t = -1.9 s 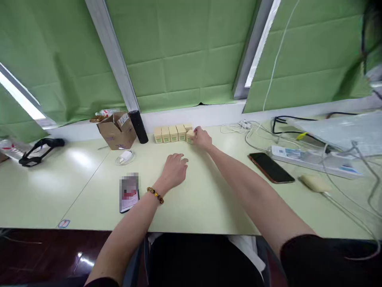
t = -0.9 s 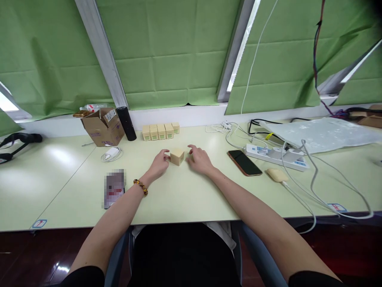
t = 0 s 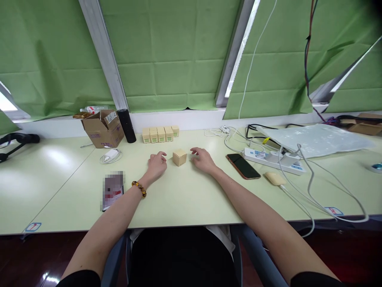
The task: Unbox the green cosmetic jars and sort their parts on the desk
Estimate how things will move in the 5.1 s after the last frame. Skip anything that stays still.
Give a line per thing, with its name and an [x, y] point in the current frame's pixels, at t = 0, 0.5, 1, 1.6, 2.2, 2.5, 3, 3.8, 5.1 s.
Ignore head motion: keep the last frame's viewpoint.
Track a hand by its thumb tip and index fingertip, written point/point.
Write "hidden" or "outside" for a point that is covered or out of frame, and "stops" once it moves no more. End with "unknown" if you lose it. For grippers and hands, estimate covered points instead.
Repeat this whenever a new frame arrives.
left hand: [164, 164]/[167, 157] [175, 171]/[176, 163] [178, 166]/[176, 154] [174, 167]/[180, 156] [178, 163]/[181, 154] [177, 163]/[180, 154] [178, 162]/[172, 149] [176, 162]/[173, 147] [170, 162]/[174, 148]
right hand: [194, 159]/[191, 151] [183, 167]/[182, 151] [177, 166]/[179, 153] [181, 165]/[181, 148] [183, 166]/[184, 148] [184, 164]/[185, 148] [189, 149]/[194, 144] [187, 159]/[177, 150] [187, 151]/[190, 155]

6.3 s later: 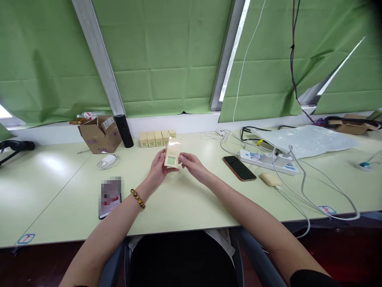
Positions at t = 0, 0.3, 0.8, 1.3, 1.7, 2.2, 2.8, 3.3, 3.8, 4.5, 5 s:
left hand: [165, 152]/[169, 149] [167, 154]/[167, 147] [175, 165]/[169, 149] [173, 167]/[169, 151] [175, 173]/[172, 152] [175, 170]/[170, 154] [170, 163]/[169, 157] [179, 168]/[171, 158] [171, 161]/[170, 166] [176, 172]/[179, 165] [177, 168]/[171, 156]
right hand: [179, 156]/[175, 158] [177, 153]/[174, 155] [177, 154]/[173, 157] [175, 158]/[173, 159] [181, 153]/[175, 159] [183, 150]/[177, 158] [181, 152]/[180, 160] [179, 153]/[176, 157] [175, 160]/[178, 161] [186, 152]/[177, 151] [189, 152]/[172, 153]

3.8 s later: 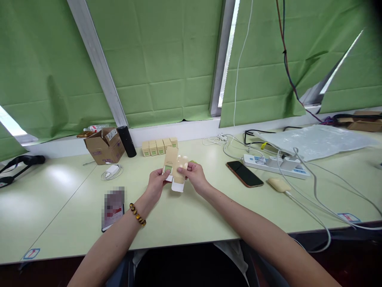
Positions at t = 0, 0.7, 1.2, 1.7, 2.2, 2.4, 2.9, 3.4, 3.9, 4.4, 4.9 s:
small cream cardboard product box: [175, 167] [177, 162] [171, 160] [152, 160] [142, 169] [143, 169] [147, 171] [142, 166] stops
green cosmetic jar shell: [192, 165] [192, 165] [192, 165] [192, 165] [192, 165] [192, 165] [192, 165] [192, 165] [173, 174] [172, 175] [158, 167]
clear plastic jar cover: hidden hidden hidden [191, 170] [191, 170] [191, 170] [191, 170] [183, 174] [174, 178] stops
left hand: [172, 170]/[171, 174] [178, 180]/[180, 173] [178, 176]/[172, 164] [153, 163]/[151, 160] [140, 171]/[136, 168] [141, 171]/[135, 167] [141, 162]/[141, 159] [168, 173]/[171, 171] [170, 169]/[172, 168] [173, 172]/[173, 173] [158, 161]/[157, 166]
right hand: [176, 169]/[180, 169] [186, 160]/[178, 159] [189, 159]/[172, 161] [173, 176]/[169, 179] [169, 189]/[166, 193] [169, 190]/[165, 194] [173, 184]/[170, 188] [190, 172]/[194, 162] [171, 181]/[171, 172] [172, 183]/[172, 174] [172, 180]/[173, 171]

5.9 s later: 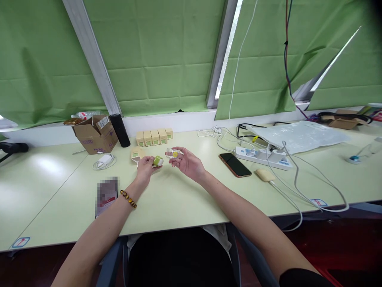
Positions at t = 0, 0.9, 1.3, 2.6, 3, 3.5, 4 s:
green cosmetic jar shell: [157, 161] [157, 161] [157, 161] [157, 161] [157, 161] [160, 163] [162, 168]
clear plastic jar cover: [172, 154] [191, 154] [191, 142] [189, 150] stops
white inner cosmetic pot: [161, 162] [160, 163] [160, 162] [160, 162] [161, 162] [164, 163] [166, 168]
left hand: [154, 156]/[153, 160] [154, 156]/[153, 160] [154, 156]/[153, 160] [154, 155]/[153, 159] [154, 157]/[153, 160] [160, 162]/[161, 163] [164, 165]/[163, 167]
right hand: [183, 148]/[174, 150] [192, 145]/[193, 153] [196, 138]/[194, 147] [192, 154]/[188, 152] [197, 137]/[196, 137] [171, 166]/[167, 163] [169, 170]/[163, 166]

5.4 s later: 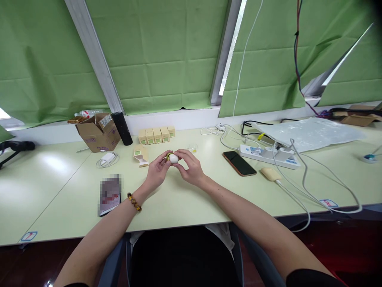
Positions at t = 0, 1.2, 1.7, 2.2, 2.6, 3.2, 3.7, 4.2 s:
white inner cosmetic pot: [174, 159] [173, 162] [170, 161] [175, 158] [181, 150] [186, 146] stops
left hand: [172, 161]/[172, 151] [169, 164]/[172, 154] [166, 162]/[171, 153] [172, 164]/[172, 154] [168, 160]/[167, 153] [166, 158]/[164, 152] stops
right hand: [176, 163]/[173, 154] [174, 164]/[169, 157] [173, 163]/[167, 156] [175, 161]/[171, 155] [182, 150]/[180, 145] [189, 144]/[186, 142] [184, 149]/[184, 137] [186, 150]/[182, 142]

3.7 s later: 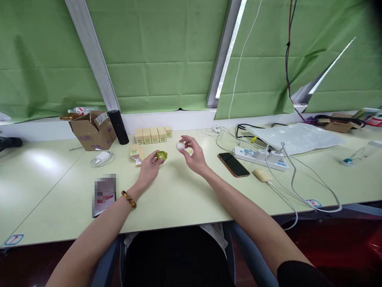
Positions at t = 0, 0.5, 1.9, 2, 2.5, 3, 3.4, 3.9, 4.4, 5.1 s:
green cosmetic jar shell: [162, 155] [162, 156] [162, 155] [162, 155] [162, 154] [170, 159] [178, 155] [176, 159] [173, 160] [172, 161]
left hand: [162, 158]/[160, 151] [163, 159]/[160, 151] [162, 159]/[160, 151] [162, 158]/[159, 151] [163, 158]/[159, 149] [170, 164]/[167, 154] [167, 162]/[164, 151] [166, 162]/[166, 158] [167, 164]/[169, 160] [166, 163]/[168, 164]
right hand: [181, 149]/[181, 138] [183, 150]/[179, 143] [179, 154]/[174, 147] [179, 154]/[174, 147] [179, 155]/[181, 151] [172, 165]/[169, 151] [181, 155]/[174, 152] [182, 157]/[172, 153] [176, 164]/[172, 157] [174, 165]/[170, 158]

